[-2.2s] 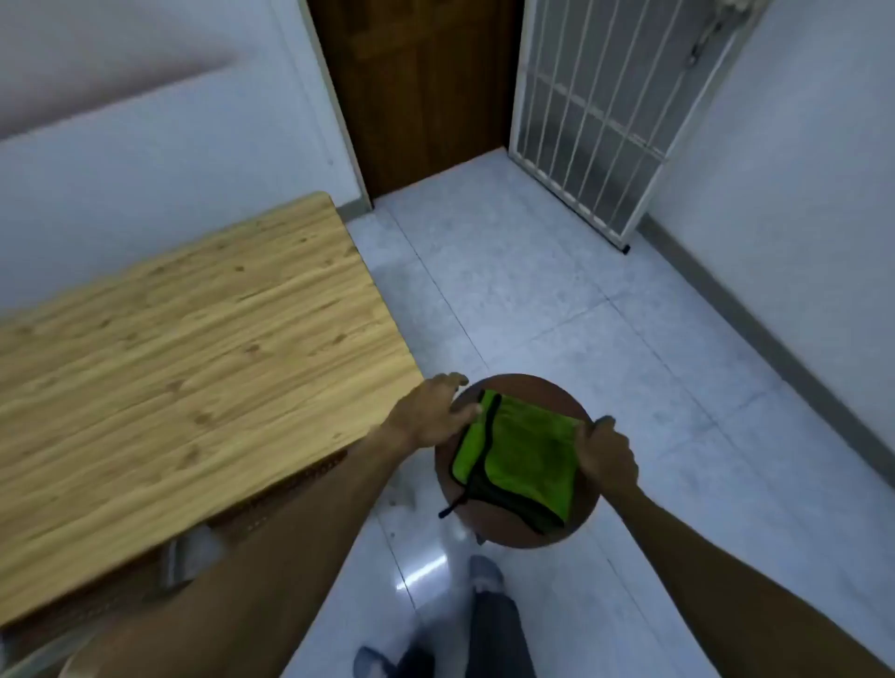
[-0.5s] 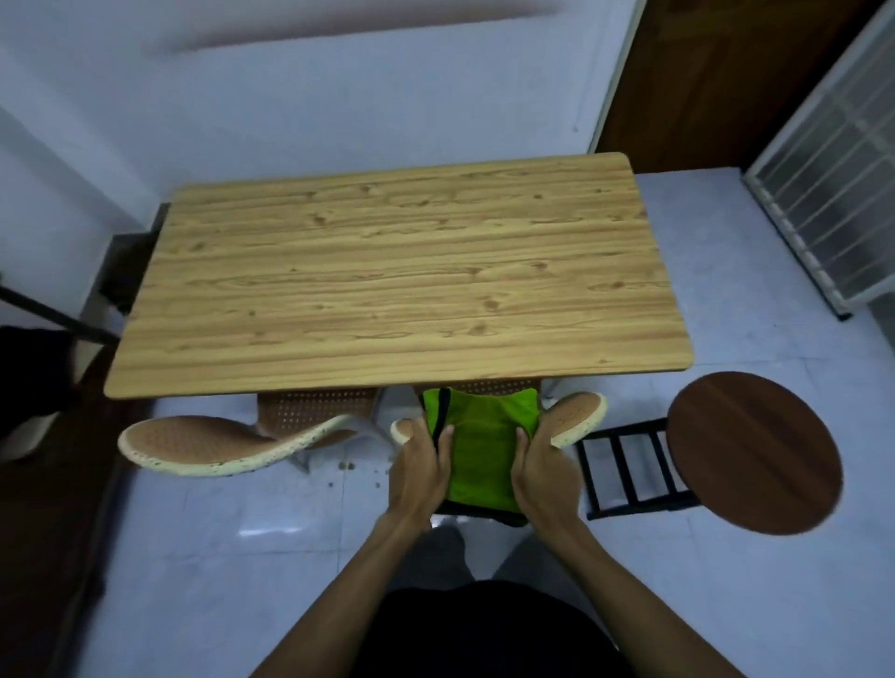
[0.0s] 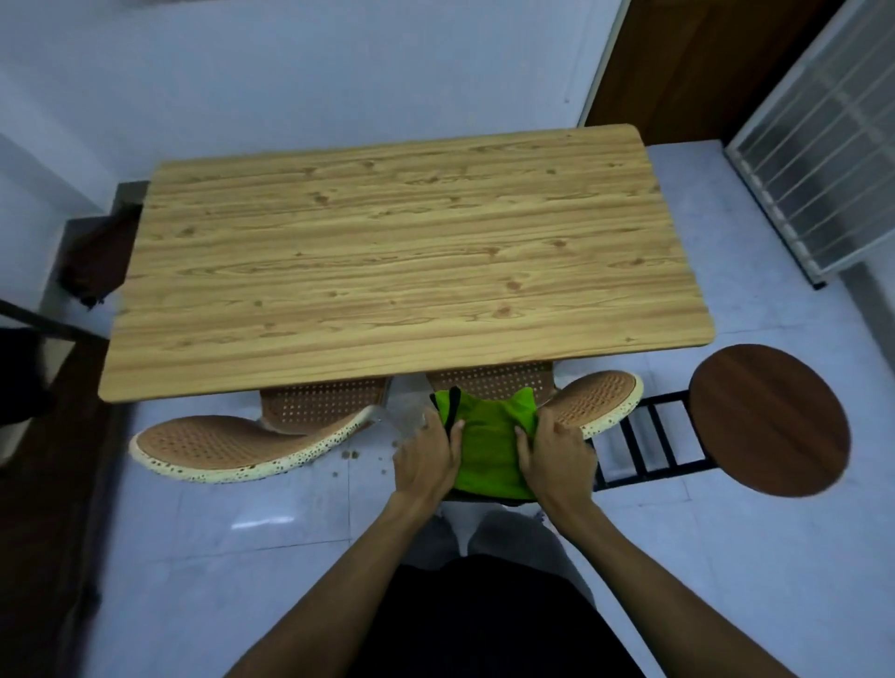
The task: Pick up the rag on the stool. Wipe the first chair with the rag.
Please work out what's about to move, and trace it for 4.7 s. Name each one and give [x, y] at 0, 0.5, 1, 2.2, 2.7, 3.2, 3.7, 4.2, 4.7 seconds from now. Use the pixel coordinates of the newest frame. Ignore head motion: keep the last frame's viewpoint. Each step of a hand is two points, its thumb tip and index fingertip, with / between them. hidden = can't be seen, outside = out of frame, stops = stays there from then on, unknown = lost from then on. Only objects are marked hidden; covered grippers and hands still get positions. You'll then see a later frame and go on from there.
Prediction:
green rag with black trim: [488, 445] [472, 429] [452, 407] [454, 418] [470, 444] [534, 442] [522, 444] [613, 415] [645, 390]
left hand: [459, 417]/[431, 416] [419, 388]/[403, 364] [391, 366]/[391, 336] [390, 367]/[390, 338] [389, 367]/[389, 339] [394, 371]/[390, 341] [398, 373]/[390, 347] [531, 410]/[497, 395] [521, 412]/[493, 405]
right hand: [518, 432]/[544, 435] [492, 473]/[447, 438] [416, 419]/[424, 399] [444, 432]/[436, 408] [514, 477]/[474, 441] [580, 465]/[533, 435] [563, 466]/[527, 438] [572, 463]/[567, 426] [641, 401]/[622, 386]

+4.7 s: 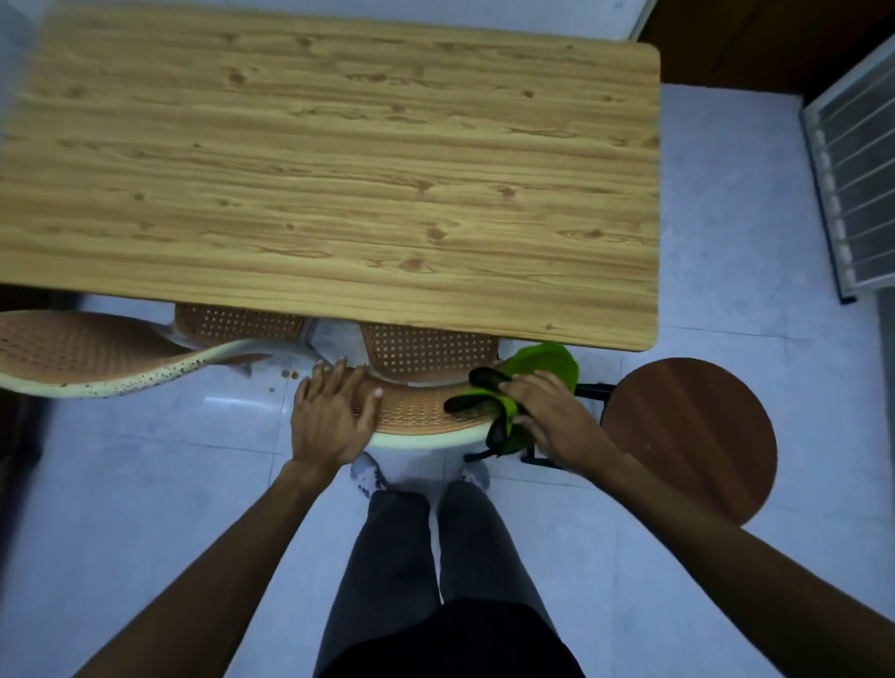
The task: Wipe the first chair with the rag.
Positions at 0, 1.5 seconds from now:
green rag with black trim: [517, 397] [480, 414]
right hand: [511, 408]/[504, 384] [440, 447]/[450, 426]

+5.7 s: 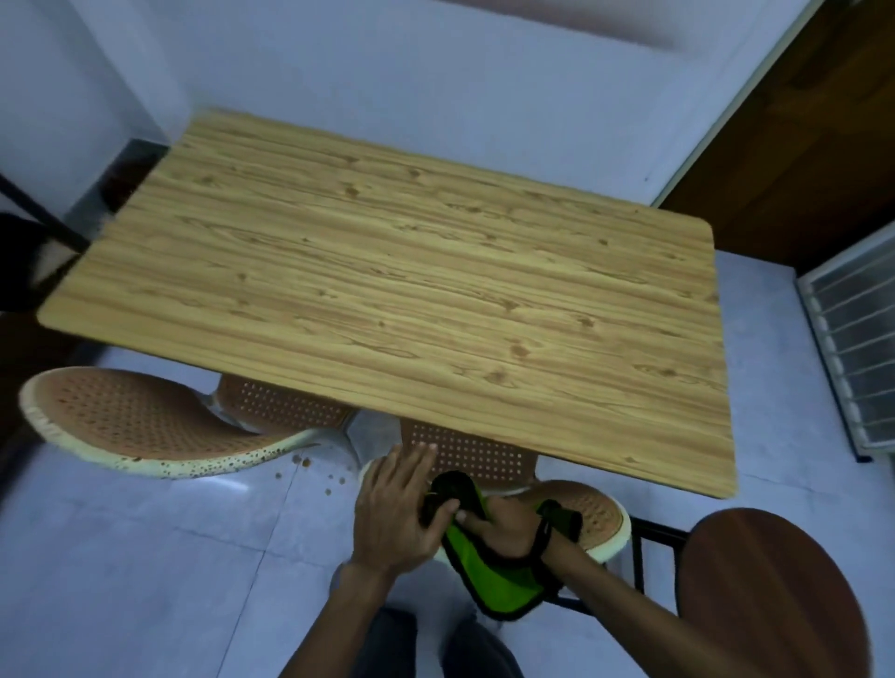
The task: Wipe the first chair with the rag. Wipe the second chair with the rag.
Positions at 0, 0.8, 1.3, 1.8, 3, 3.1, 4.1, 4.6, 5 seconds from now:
green rag with black trim: [499, 552] [81, 533] [9, 454] [43, 420] [60, 367] [60, 359] [39, 360] [35, 407] [68, 357]
left hand: [454, 495]/[434, 451] [57, 455]/[117, 458] outside [9, 374]/[27, 357] [32, 331]/[68, 304] [34, 323]/[74, 298] [29, 355]/[68, 310] [35, 361]/[75, 322] [39, 351]/[72, 316]
right hand: [448, 502]/[471, 524] [152, 452]/[173, 440] [54, 400]/[80, 414] [76, 425]/[132, 404] [5, 388]/[47, 366] [6, 412]/[36, 382] [4, 386]/[51, 354] [31, 452]/[39, 412] [29, 360]/[53, 364]

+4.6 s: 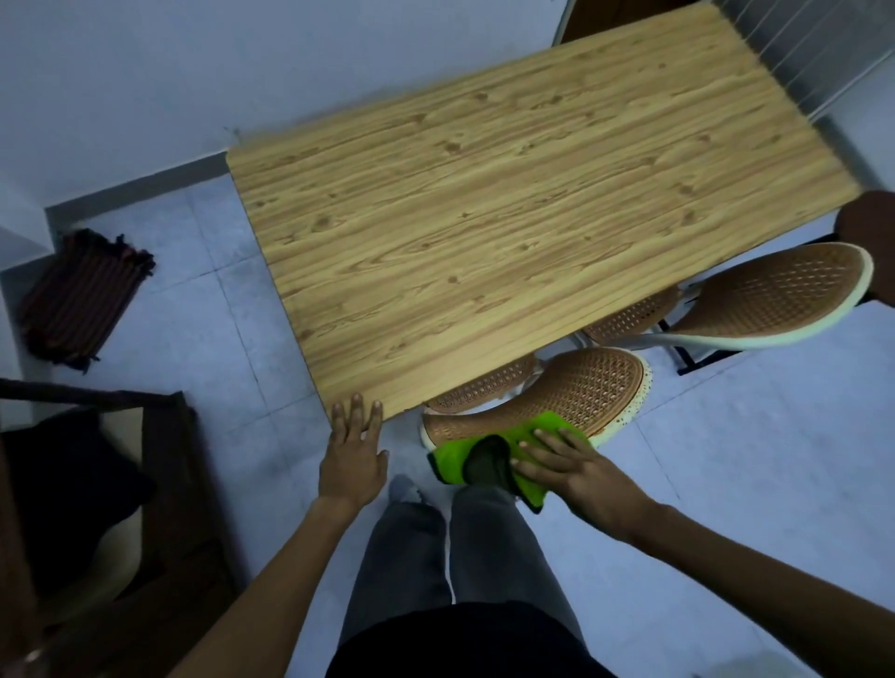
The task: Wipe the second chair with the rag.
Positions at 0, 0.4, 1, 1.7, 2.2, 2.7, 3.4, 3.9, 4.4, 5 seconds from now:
green rag with black trim: [503, 459] [426, 430] [548, 448] [593, 428] [630, 373] [584, 435] [607, 355] [593, 436] [606, 382] [599, 416]
left hand: [382, 461]/[372, 413] [383, 450]/[370, 409] [407, 446]/[372, 407] [514, 427]/[480, 417] [501, 428]/[477, 419] [500, 431]/[476, 424] [500, 438]/[479, 423] [501, 449]/[486, 440] [530, 459]/[485, 430] [557, 468]/[474, 432]
right hand: [554, 477]/[514, 458] [411, 452]/[415, 446] [602, 470]/[569, 430] [582, 461]/[571, 426] [643, 351]/[627, 341] [577, 468]/[563, 451] [614, 332]/[606, 335] [588, 467]/[573, 454] [614, 363]/[611, 365] [575, 423]/[585, 421]

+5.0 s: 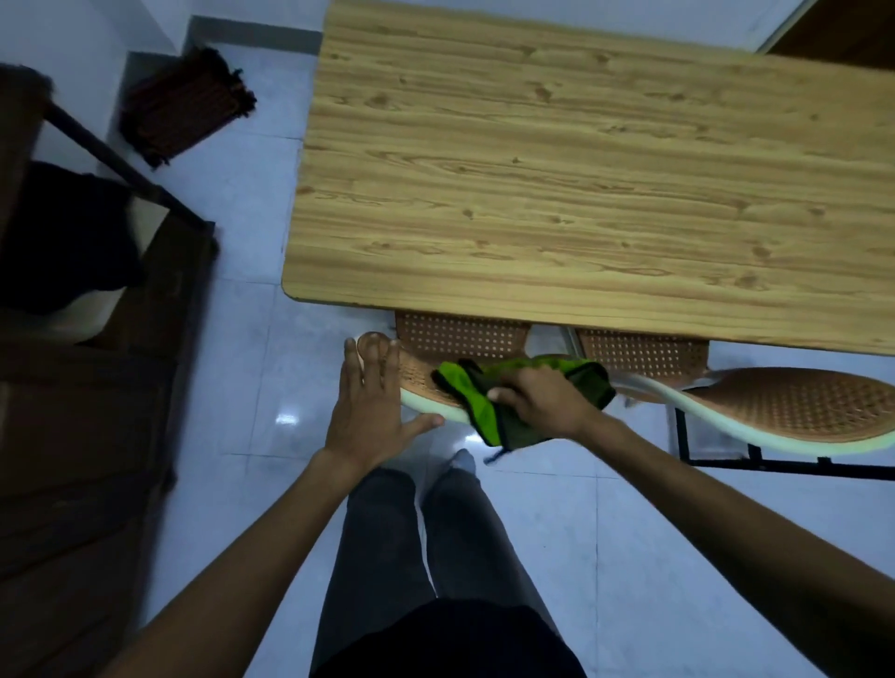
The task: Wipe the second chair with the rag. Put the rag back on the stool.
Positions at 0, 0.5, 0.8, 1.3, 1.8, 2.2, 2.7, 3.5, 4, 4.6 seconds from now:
green rag with black trim: [517, 397] [510, 369] [502, 394] [515, 364] [496, 399] [506, 407] [532, 397] outside outside outside
left hand: [444, 416]/[392, 346] [443, 411]/[381, 343] [444, 412]/[383, 343] [430, 413]/[382, 341] [429, 417]/[392, 348] [490, 362]/[480, 380] [505, 361]/[508, 352] outside outside outside
right hand: [489, 389]/[503, 396] [501, 358]/[502, 355] [476, 386]/[473, 388] [498, 347]/[505, 339] [470, 418]/[466, 404] [527, 390]/[556, 374] [570, 403]/[583, 395] outside outside outside

